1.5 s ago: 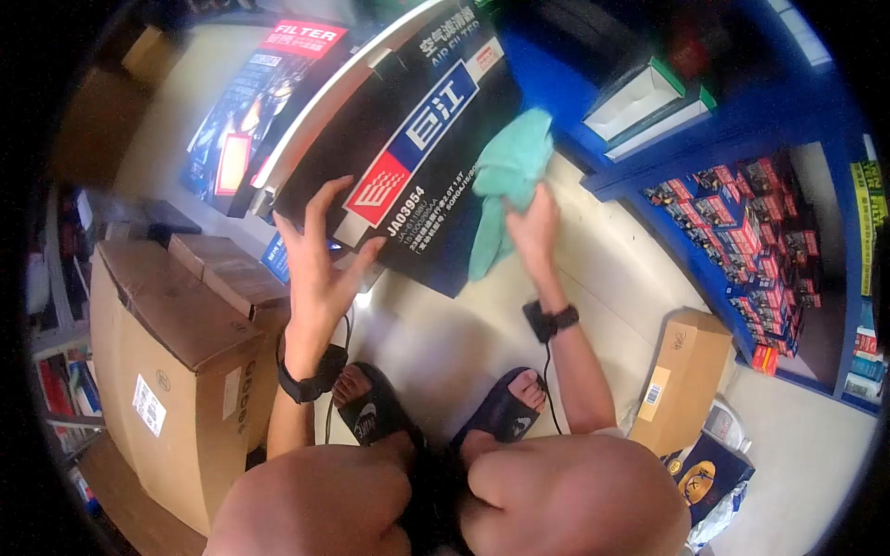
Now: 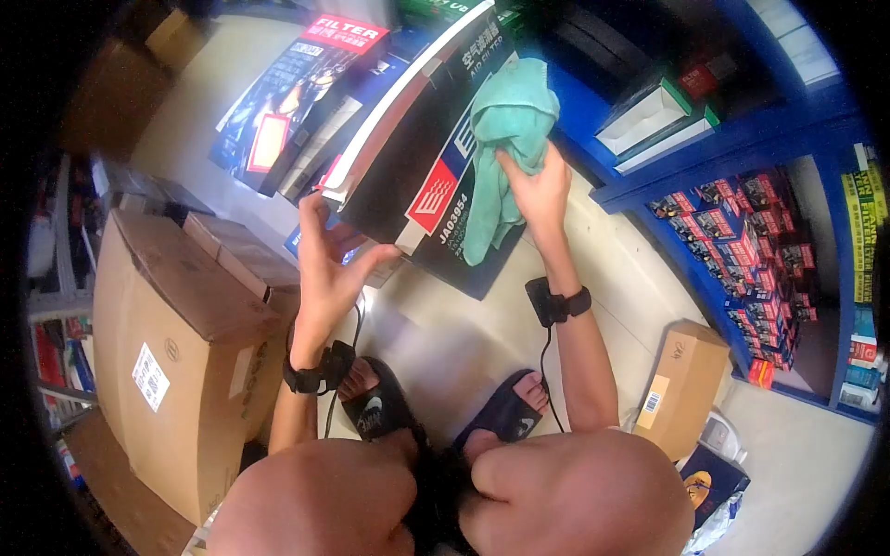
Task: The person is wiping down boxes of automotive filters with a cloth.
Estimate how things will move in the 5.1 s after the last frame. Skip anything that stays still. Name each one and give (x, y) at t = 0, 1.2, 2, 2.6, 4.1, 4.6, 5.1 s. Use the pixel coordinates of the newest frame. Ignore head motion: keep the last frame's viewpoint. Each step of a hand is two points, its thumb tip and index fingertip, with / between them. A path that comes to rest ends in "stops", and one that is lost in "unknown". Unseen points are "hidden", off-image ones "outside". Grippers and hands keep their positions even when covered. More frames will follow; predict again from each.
large black air filter box: (424, 160) (595, 202) (607, 196) (611, 222) (639, 210) (639, 202) (635, 201)
teal cleaning cloth: (508, 142) (652, 248) (640, 258) (652, 153) (647, 91) (706, 286) (675, 295)
left hand: (392, 239)/(341, 181) (530, 384)/(586, 247) (562, 334)/(595, 284) (579, 338)/(598, 321) (590, 338)/(609, 319) (591, 345)/(628, 318) (586, 349)/(640, 300)
right hand: (497, 146)/(518, 134) (510, 322)/(603, 270) (635, 318)/(643, 272) (651, 174)/(649, 138) (657, 148)/(650, 122) (681, 321)/(700, 287) (585, 335)/(662, 296)

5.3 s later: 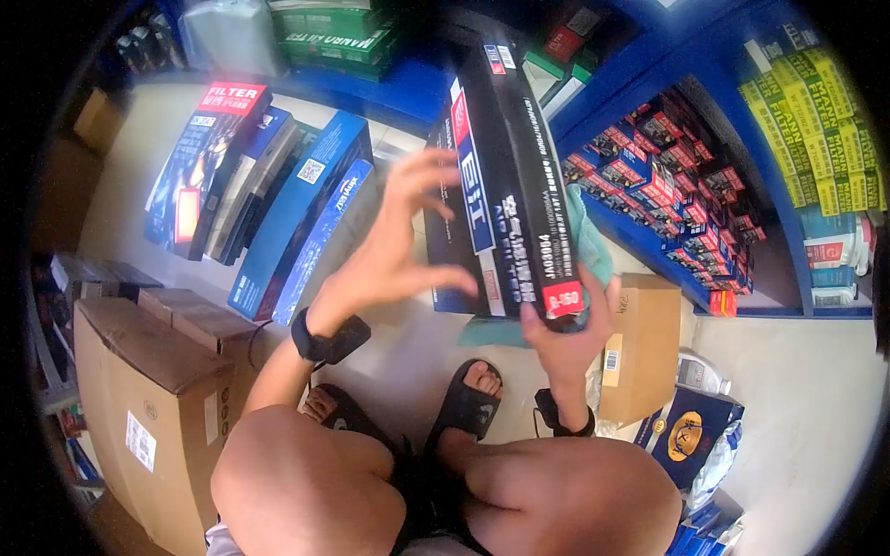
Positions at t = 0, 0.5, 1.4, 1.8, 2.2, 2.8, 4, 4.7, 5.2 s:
large black air filter box: (508, 181) (517, 186) (495, 208) (461, 200) (429, 210) (417, 228) (414, 235) (416, 226) (418, 227)
teal cleaning cloth: (587, 250) (618, 241) (618, 284) (612, 266) (474, 216) (467, 229) (404, 245) (401, 290) (511, 241)
left hand: (476, 284)/(479, 182) (455, 109)/(446, 84) (428, 136)/(423, 125) (370, 164)/(380, 160) (365, 223)/(351, 187) (358, 238)/(344, 192) (359, 266)/(329, 197) (362, 244)/(330, 203) (372, 253)/(335, 197)
right hand: (523, 304)/(570, 266) (585, 285)/(607, 245) (617, 258)/(635, 249) (614, 258)/(640, 251) (452, 239)/(498, 188) (443, 235)/(476, 190) (391, 276)/(401, 237) (397, 335)/(390, 307) (504, 250)/(526, 226)

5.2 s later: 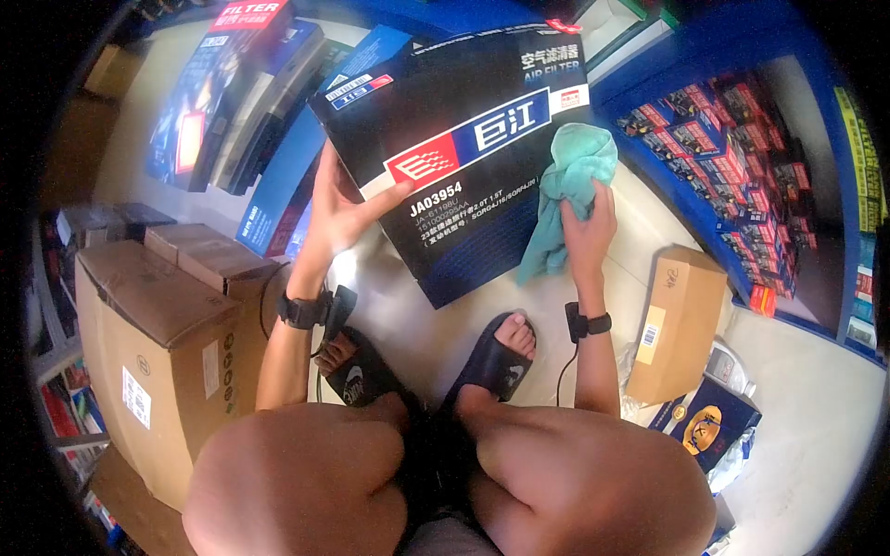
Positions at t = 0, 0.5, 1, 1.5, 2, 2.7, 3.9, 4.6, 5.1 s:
large black air filter box: (466, 156) (471, 144) (461, 130) (453, 120) (442, 129) (431, 137) (314, 101) (303, 98) (330, 75)
teal cleaning cloth: (567, 188) (453, 230) (573, 174) (451, 180) (430, 162) (479, 136) (507, 171) (451, 181) (517, 170)
left hand: (407, 182)/(366, 115) (404, 175)/(363, 115) (406, 167)/(367, 110) (409, 198)/(354, 106) (405, 168)/(360, 105) (408, 184)/(366, 117) (324, 150)/(264, 122) (331, 209)/(289, 171) (326, 181)/(279, 154)
right hand: (558, 196)/(586, 173) (451, 270)/(439, 252) (570, 177)/(590, 157) (433, 223)/(440, 185) (429, 207)/(418, 174) (468, 154)/(476, 113) (525, 178)/(543, 146) (461, 173)/(478, 134) (532, 157)/(559, 125)

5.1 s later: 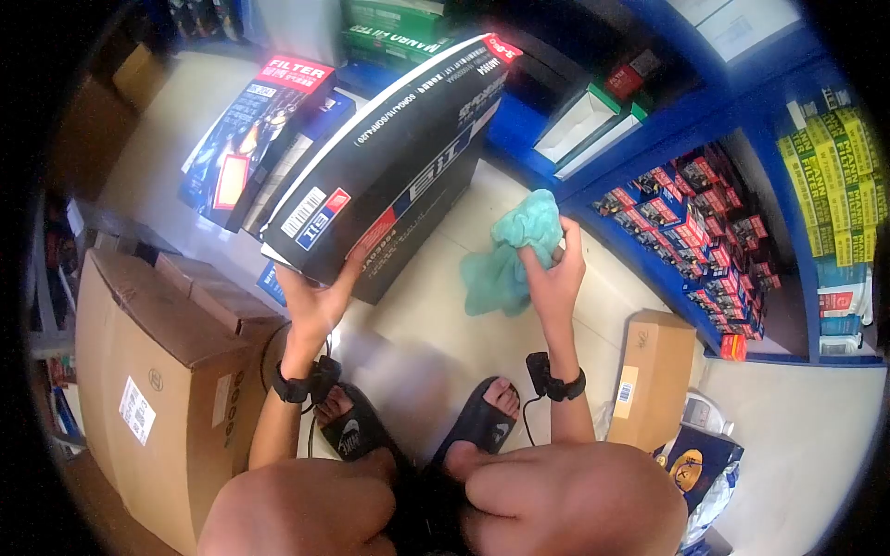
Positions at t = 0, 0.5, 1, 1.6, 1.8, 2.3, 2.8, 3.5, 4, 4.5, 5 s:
large black air filter box: (396, 164) (375, 167) (466, 201) (633, 231) (652, 228) (656, 227) (651, 230) (658, 233) stops
teal cleaning cloth: (512, 250) (499, 262) (531, 272) (589, 293) (597, 283) (597, 267) (602, 263) (566, 237) (574, 221) (529, 264) (484, 284)
left hand: (358, 246)/(319, 215) (344, 229)/(282, 198) (413, 268)/(382, 226) (588, 230)/(584, 167) (605, 215)/(606, 156) (577, 196)/(582, 176) (577, 202)/(585, 175) (520, 163)/(539, 145) (570, 134)/(601, 99) (555, 165)/(569, 131) (436, 237)/(434, 187)
right hand: (524, 239)/(546, 213) (508, 246)/(526, 222) (541, 277)/(561, 248) (598, 292)/(617, 267) (606, 273)/(625, 252) (614, 256)/(634, 239) (619, 250)/(642, 232) (572, 238)/(581, 209) (584, 230)/(596, 202) (522, 278)/(507, 237) (477, 283)/(452, 248)

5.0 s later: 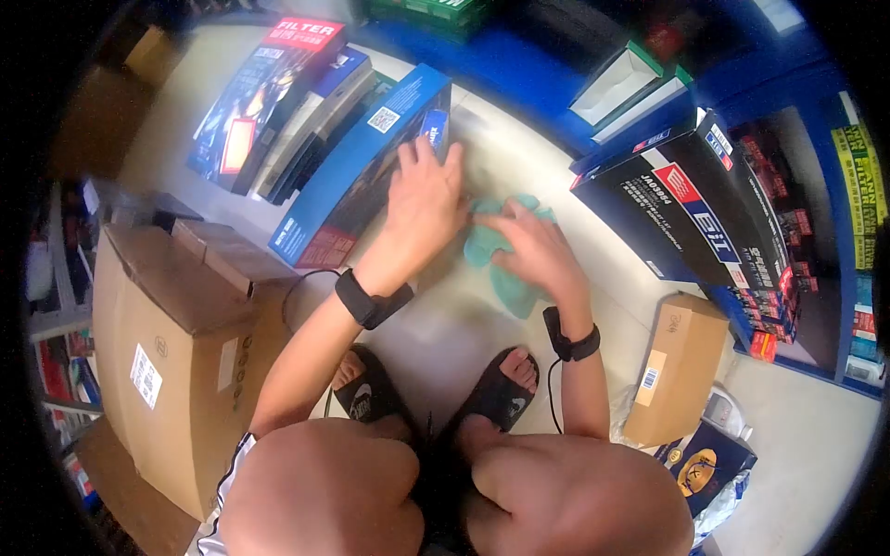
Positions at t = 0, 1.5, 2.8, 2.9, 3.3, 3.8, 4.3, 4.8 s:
teal cleaning cloth: (508, 250) (533, 273) (686, 213) (686, 213) (687, 215) (672, 211) (681, 208) (681, 208)
small red and blue filter box: (676, 38) (676, 38) (674, 27) (674, 28) (674, 25) (682, 39) (681, 38) (659, 12)
left hand: (457, 197)/(454, 144) (500, 226)/(510, 183) (677, 42)/(655, 30) (676, 35)/(655, 18) (683, 47)/(662, 25) (688, 69)/(654, 7) (690, 60)/(669, 28) (661, 28)/(637, 1)
right hand: (501, 249)/(474, 209) (527, 248)/(513, 211) (703, 218)/(713, 177) (702, 218)/(713, 177) (704, 221)/(714, 181) (690, 210)/(707, 169) (700, 211)/(718, 173) (700, 214)/(718, 175)

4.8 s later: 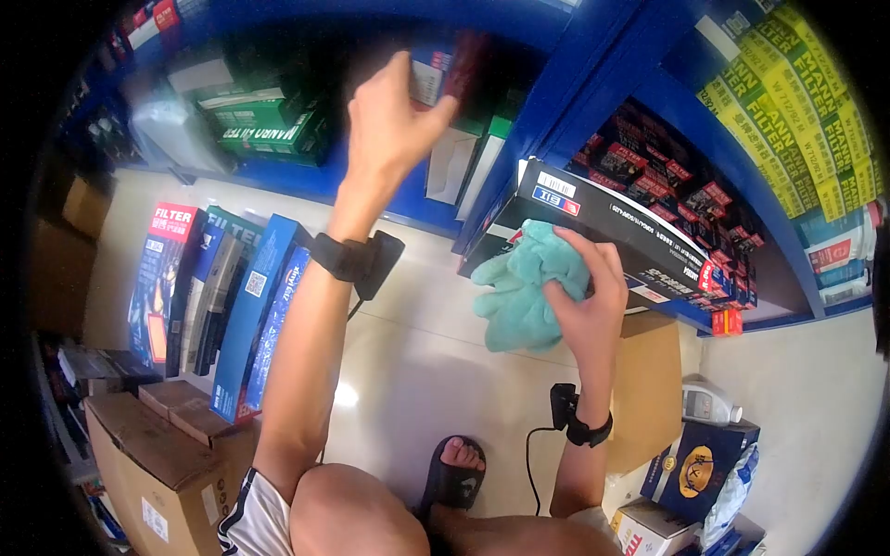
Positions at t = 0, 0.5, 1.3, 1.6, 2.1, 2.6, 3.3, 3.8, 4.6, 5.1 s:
teal cleaning cloth: (528, 285) (522, 283) (521, 282) (514, 284) (476, 307) (368, 366) (341, 380) (387, 336) (360, 367) (402, 359)
small red and blue filter box: (442, 72) (392, 68) (378, 83) (344, 132) (290, 263) (333, 336) (339, 350) (334, 369) (335, 349) (330, 355)
left hand: (449, 91)/(414, 75) (396, 77)/(367, 68) (388, 83)/(374, 78) (334, 142)/(330, 132) (301, 306)/(290, 283) (340, 365)/(327, 330) (353, 389)/(334, 343) (351, 397)/(334, 345) (341, 378)/(327, 334) (335, 376)/(317, 334)
right hand: (557, 278)/(563, 228) (549, 275)/(551, 228) (547, 277)/(550, 229) (540, 277)/(563, 229) (499, 301)/(521, 258) (372, 365)/(356, 344) (333, 381)/(324, 354) (379, 319)/(376, 293) (350, 360)/(342, 335) (415, 362)/(405, 308)

